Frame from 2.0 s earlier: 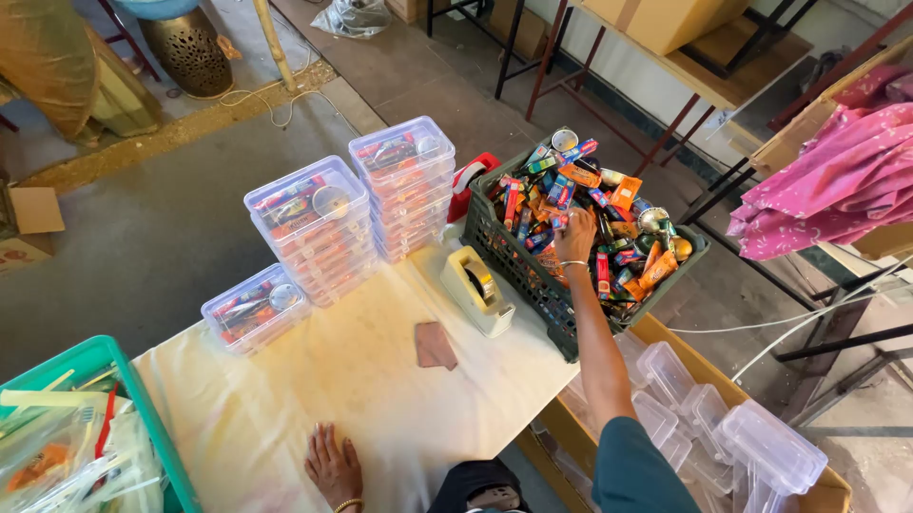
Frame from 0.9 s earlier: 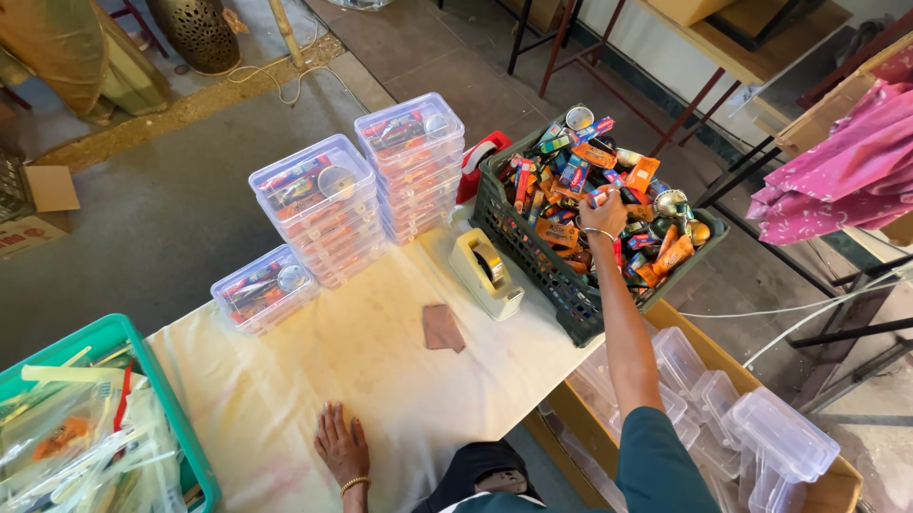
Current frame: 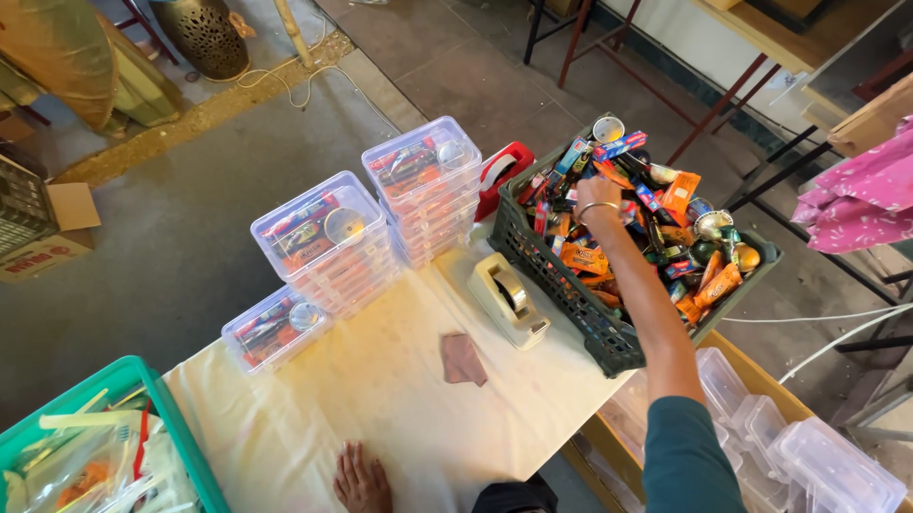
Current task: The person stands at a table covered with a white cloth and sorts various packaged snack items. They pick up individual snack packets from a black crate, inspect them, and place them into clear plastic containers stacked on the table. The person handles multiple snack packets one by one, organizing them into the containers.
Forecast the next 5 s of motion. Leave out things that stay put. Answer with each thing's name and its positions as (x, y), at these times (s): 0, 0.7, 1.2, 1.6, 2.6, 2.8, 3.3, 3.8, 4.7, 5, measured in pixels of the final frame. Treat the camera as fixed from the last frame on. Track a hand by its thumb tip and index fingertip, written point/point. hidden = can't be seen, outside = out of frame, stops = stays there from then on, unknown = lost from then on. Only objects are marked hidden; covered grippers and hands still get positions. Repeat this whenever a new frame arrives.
small red and blue toothpaste box: hidden (664, 176) (590, 225) (536, 275) (419, 385) (395, 414) (407, 410) (404, 427) (377, 433) (375, 444)
small dark bottle with gold label: hidden hidden hidden (414, 418) (387, 382) stops
pinkish-brown wiping cloth: (461, 359) (461, 359) (461, 359) (461, 359) (461, 359) (461, 359) (463, 344) (411, 400) (406, 419) (405, 418)
left hand: (375, 455)/(357, 441) (380, 459)/(362, 445) (382, 449)/(362, 433) (385, 455)/(366, 439) (380, 442)/(366, 432) (379, 444)/(368, 434) (417, 443)/(395, 413) (394, 416)/(390, 406) (385, 423)/(381, 415) (394, 429)/(382, 417)
right hand: (582, 208)/(586, 197) (645, 199)/(668, 176) (576, 246)/(591, 234) (432, 402)/(437, 392) (423, 389)/(430, 379) (414, 402)/(420, 386) (473, 330)/(492, 325) (421, 399)/(426, 381) (419, 399)/(414, 407) (428, 391)/(422, 393)

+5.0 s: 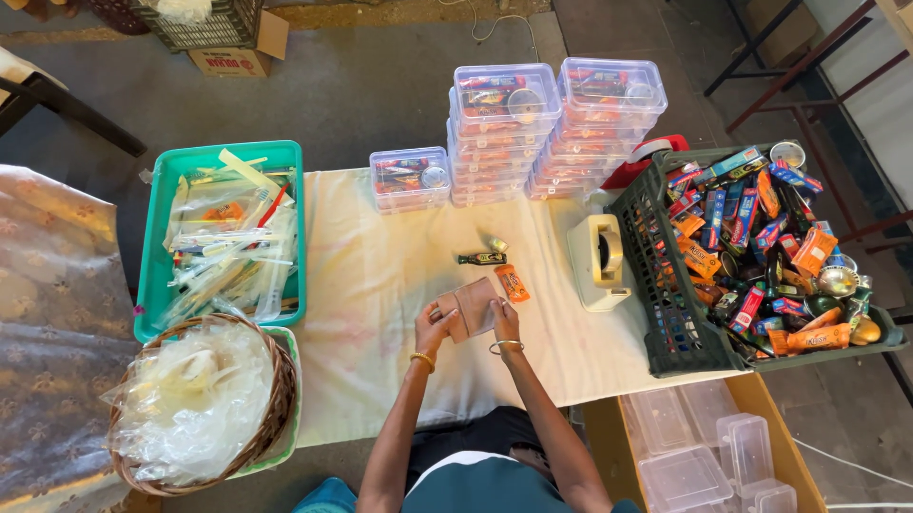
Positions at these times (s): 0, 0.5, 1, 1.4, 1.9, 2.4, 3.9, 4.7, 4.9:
small red and blue toothpaste box: (435, 315) hidden hidden hidden (450, 307) (467, 300) (470, 309) (478, 295) (459, 273)
pinkish-brown wiping cloth: (469, 308) (458, 306) (461, 307) (460, 297) (468, 319) (498, 283) (501, 294) (495, 292) (474, 293)
left hand: (457, 311)/(448, 299) (453, 306)/(454, 304) (447, 304)/(453, 303) (444, 299)/(456, 299) (459, 311)/(460, 304) (457, 308)/(455, 307) (452, 308)/(455, 312) (474, 312)/(470, 313) (466, 299)/(464, 305)
right hand: (494, 300)/(486, 301) (456, 317)/(475, 298) (485, 298)/(489, 294) (450, 318)/(451, 303) (470, 317)/(472, 307) (490, 300)/(503, 283) (495, 273)/(477, 299) (520, 274)/(488, 268) (485, 276)/(456, 287)

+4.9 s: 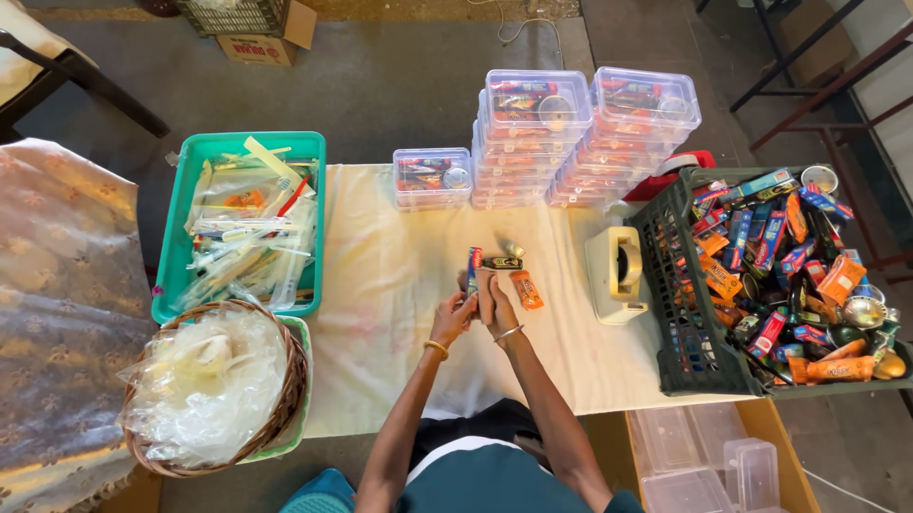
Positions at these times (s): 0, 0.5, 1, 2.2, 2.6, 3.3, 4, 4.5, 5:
small red and blue toothpaste box: (472, 271) (490, 295) (475, 305) (480, 305) (479, 299) (475, 294) (472, 298) (477, 294) (485, 308)
pinkish-brown wiping cloth: (486, 292) (500, 292) (508, 287) (505, 310) (501, 306) (498, 274) (502, 281) (488, 288) (492, 295)
left hand: (477, 297)/(475, 303) (482, 311)/(487, 324) (481, 307)/(481, 312) (470, 304)/(469, 299) (469, 299)/(470, 290) (473, 311)/(471, 296) (457, 300)/(465, 320) (469, 310)/(461, 311) (474, 315)/(468, 326)
right hand: (498, 275)/(468, 284) (510, 275)/(496, 273) (498, 279)/(493, 277) (521, 277)/(511, 282) (517, 273)/(507, 275) (489, 262)/(483, 262) (509, 261)/(491, 264) (501, 265)/(491, 268) (518, 263)/(510, 275)

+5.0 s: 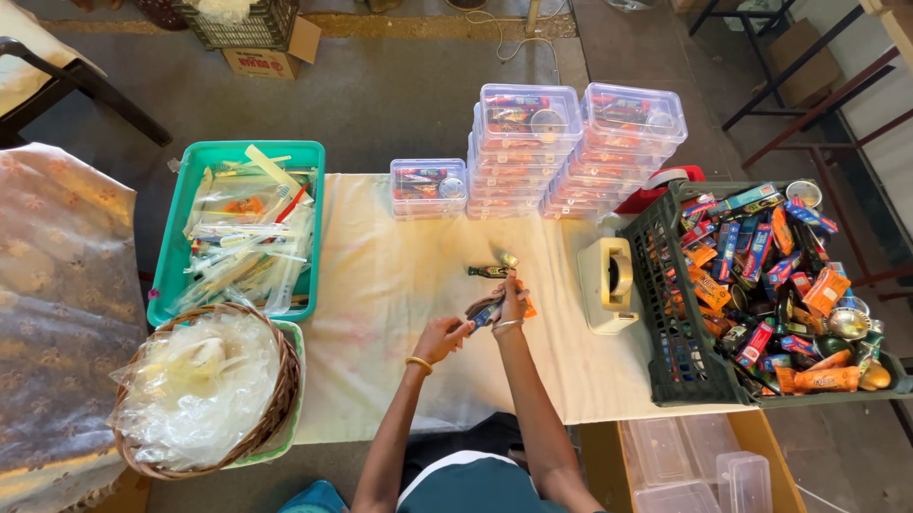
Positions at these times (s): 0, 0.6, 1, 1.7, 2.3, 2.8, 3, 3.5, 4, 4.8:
small red and blue toothpaste box: (482, 316) (489, 283) (477, 324) (464, 302) (448, 269) (478, 280) (485, 302) (480, 306) (473, 296) (464, 287)
pinkish-brown wiping cloth: (489, 304) (471, 320) (498, 344) (500, 297) (478, 293) (474, 290) (482, 296) (500, 296) (489, 289) (474, 294)
left hand: (471, 323)/(465, 334) (471, 319)/(460, 319) (462, 313)/(462, 288) (449, 302)/(449, 291) (452, 298)/(445, 289) (472, 314)/(464, 295) (479, 324)/(472, 309) (460, 313)/(463, 318) (471, 309)/(469, 307) (450, 307)/(442, 284)
right hand: (514, 272)/(507, 284) (468, 291)/(472, 298) (465, 347)/(475, 338) (474, 294)/(492, 286) (504, 285)/(487, 274) (480, 285)/(470, 285) (493, 286)/(476, 292) (504, 275)/(491, 280) (491, 277)/(480, 279) (470, 288)/(465, 300)

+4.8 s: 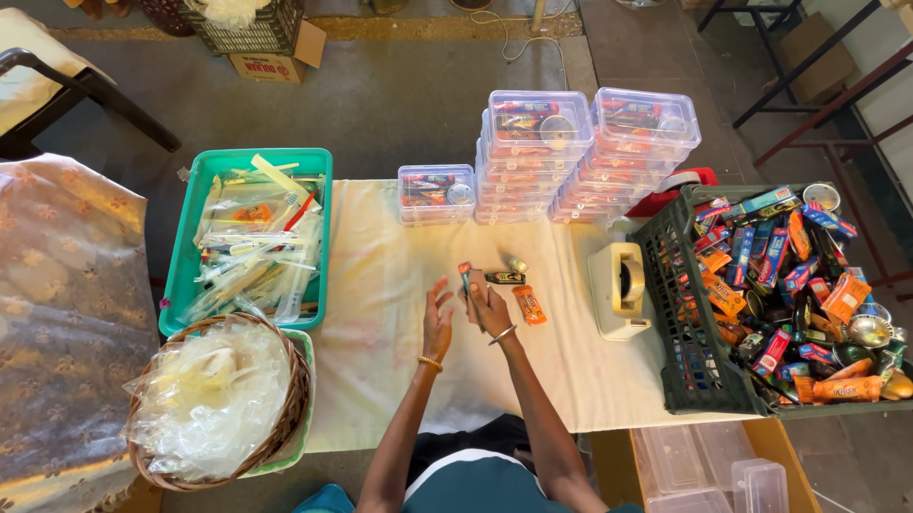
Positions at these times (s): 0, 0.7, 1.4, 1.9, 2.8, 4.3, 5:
small red and blue toothpaste box: (466, 284) (448, 308) (475, 312) (489, 284) (482, 305) (480, 312) (458, 298)
pinkish-brown wiping cloth: (476, 291) (458, 320) (503, 295) (487, 292) (501, 295) (516, 296) (469, 315)
left hand: (453, 304)/(445, 281) (439, 296)/(438, 289) (463, 316)/(466, 316) (474, 310)/(475, 298) (475, 316)/(474, 308) (479, 319)/(473, 309) (454, 295)/(448, 284)
right hand: (473, 285)/(468, 297) (460, 300)/(450, 316) (503, 282)/(507, 279) (494, 282)/(470, 289) (521, 278)/(501, 280) (508, 279)/(503, 278) (462, 313)/(463, 325)

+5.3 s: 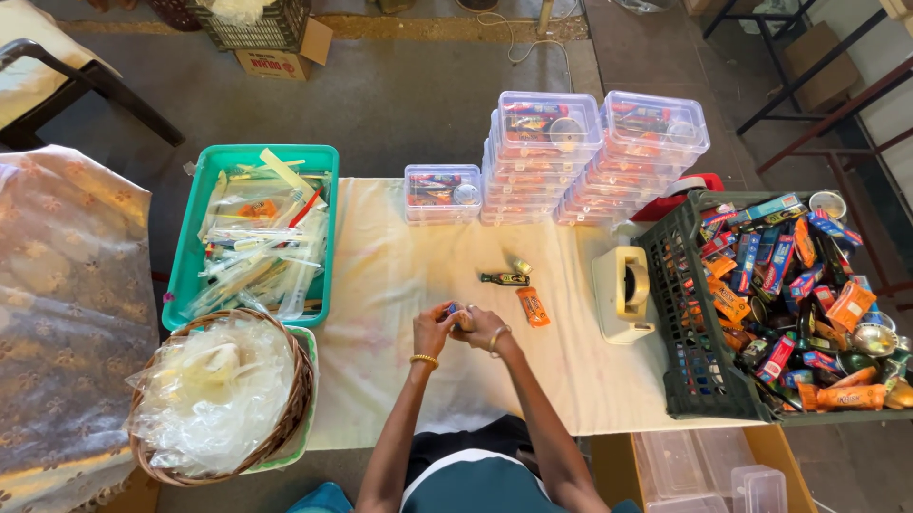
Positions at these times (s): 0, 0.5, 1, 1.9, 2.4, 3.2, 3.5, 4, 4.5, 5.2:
small red and blue toothpaste box: (452, 309) (454, 308) (465, 303) (490, 284) (452, 308) (475, 317) (449, 304) (431, 304) stops
orange packet: (534, 306) (534, 306) (534, 306) (534, 306) (534, 306) (534, 306) (534, 306) (513, 301) (482, 321) (498, 312)
pinkish-brown wiping cloth: (462, 323) (484, 291) (501, 289) (471, 317) (466, 313) (500, 300) (542, 293) (506, 303) (491, 308) (537, 295)
left hand: (460, 310)/(453, 300) (434, 300)/(440, 314) (457, 313)/(451, 296) (468, 311)/(468, 338) (448, 303)/(445, 291) (470, 326)/(464, 317) (442, 317)/(434, 307) (458, 325)/(454, 313) (477, 327)/(487, 330) (487, 312)/(493, 306)
right hand: (447, 335)/(466, 321) (467, 291)/(483, 294) (496, 277)/(486, 294) (479, 288)/(476, 292) (452, 321)/(459, 326) (493, 290)/(496, 310) (539, 288)/(546, 291) (512, 314)/(517, 299) (487, 312)/(495, 311) (542, 297)/(546, 287)

